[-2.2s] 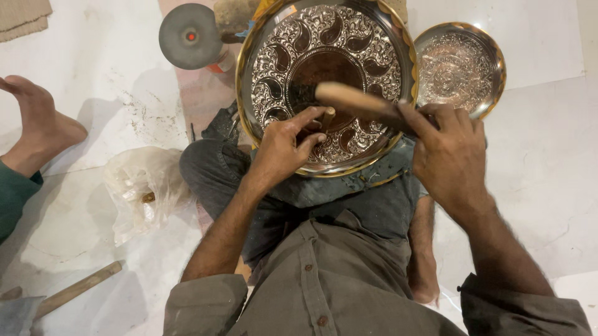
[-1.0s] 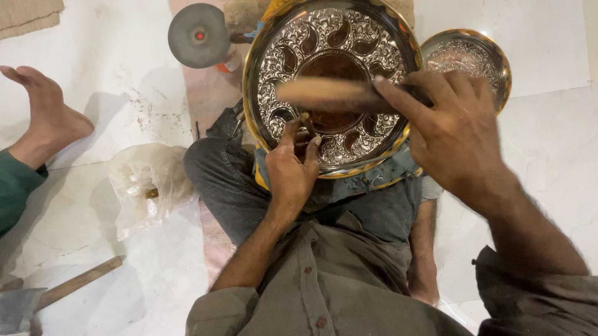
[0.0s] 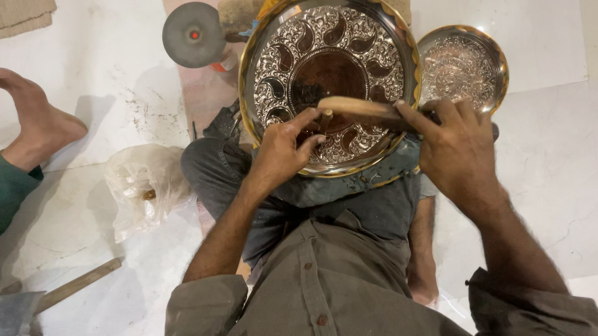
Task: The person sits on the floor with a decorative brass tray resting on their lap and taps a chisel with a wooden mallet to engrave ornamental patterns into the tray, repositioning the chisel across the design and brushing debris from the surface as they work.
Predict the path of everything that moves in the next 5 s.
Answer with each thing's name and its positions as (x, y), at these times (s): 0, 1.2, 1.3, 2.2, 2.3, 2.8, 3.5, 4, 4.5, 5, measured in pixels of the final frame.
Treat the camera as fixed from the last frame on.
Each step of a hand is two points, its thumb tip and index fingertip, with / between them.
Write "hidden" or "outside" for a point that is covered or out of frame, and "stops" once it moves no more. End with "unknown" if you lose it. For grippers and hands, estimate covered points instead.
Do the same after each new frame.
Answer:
wooden stick mallet: (381, 114) (345, 86) (340, 84) (422, 111) (397, 127) (386, 102) (436, 57) (425, 28) (414, 9) (436, 120)
small metal chisel: (324, 121) (309, 128) (309, 129) (339, 126) (334, 125) (325, 120) (268, 56) (274, 114) (311, 128) (363, 100)
left hand: (323, 139)/(322, 108) (317, 140)/(304, 116) (317, 140)/(306, 117) (331, 140)/(342, 116) (332, 139)/(341, 116) (323, 138)/(327, 111) (280, 65)/(267, 38) (290, 122)/(274, 113) (325, 137)/(312, 114) (359, 122)/(370, 88)
right hand: (430, 133)/(402, 108) (404, 109)/(379, 76) (406, 114)/(379, 77) (428, 152)/(441, 109) (433, 160)/(421, 123) (432, 133)/(419, 92) (403, 107)/(412, 98) (402, 57)/(414, 35) (388, 25)/outside (450, 158)/(460, 117)

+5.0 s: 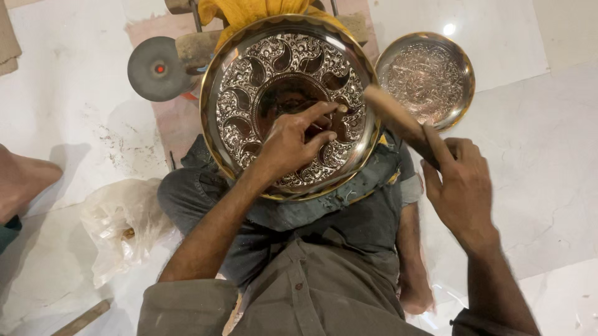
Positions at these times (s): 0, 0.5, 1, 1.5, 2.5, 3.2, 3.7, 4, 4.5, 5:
wooden stick mallet: (407, 128) (412, 127) (413, 173) (418, 154) (405, 157) (398, 158) (406, 180) (397, 178) (433, 148) (406, 175)
small metal chisel: (334, 116) (340, 122) (356, 142) (353, 133) (345, 131) (349, 136) (355, 150) (353, 139) (345, 131) (356, 144)
left hand: (332, 137)/(339, 104) (336, 139)/(348, 111) (338, 142)/(369, 135) (336, 140)/(361, 125) (336, 142)/(354, 118) (336, 143)/(360, 128) (332, 145)/(364, 143) (334, 143)/(359, 133) (335, 143)/(351, 122) (334, 144)/(360, 139)
right hand: (426, 164)/(429, 123) (430, 162)/(429, 121) (414, 205)/(432, 173) (421, 182)/(428, 147) (415, 193)/(419, 158) (414, 192)/(423, 158) (403, 210)/(425, 180) (398, 209)/(412, 177) (424, 181)/(442, 145) (403, 208)/(417, 175)

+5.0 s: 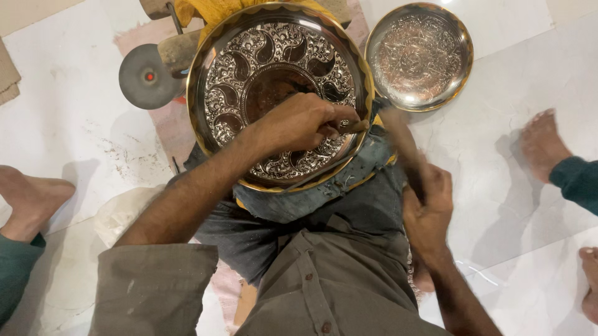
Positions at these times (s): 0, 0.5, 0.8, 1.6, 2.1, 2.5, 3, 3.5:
wooden stick mallet: (407, 154) (404, 152) (429, 117) (404, 145) (426, 112) (409, 132) (424, 163) (396, 149)
small metal chisel: (353, 128) (353, 130) (340, 115) (342, 123) (338, 113) (346, 119) (351, 133) (344, 118)
left hand: (331, 130)/(357, 122) (331, 134)/(353, 127) (330, 127)/(343, 105) (325, 136)/(350, 119) (331, 128)/(343, 104) (335, 132)/(349, 110) (332, 136)/(356, 125) (334, 131)/(346, 112)
right hand: (408, 188)/(419, 153) (416, 185)/(428, 150) (425, 155)/(433, 113) (415, 180)/(420, 142) (428, 152)/(439, 110) (417, 163)/(427, 123) (413, 189)/(425, 153) (410, 183)/(413, 144)

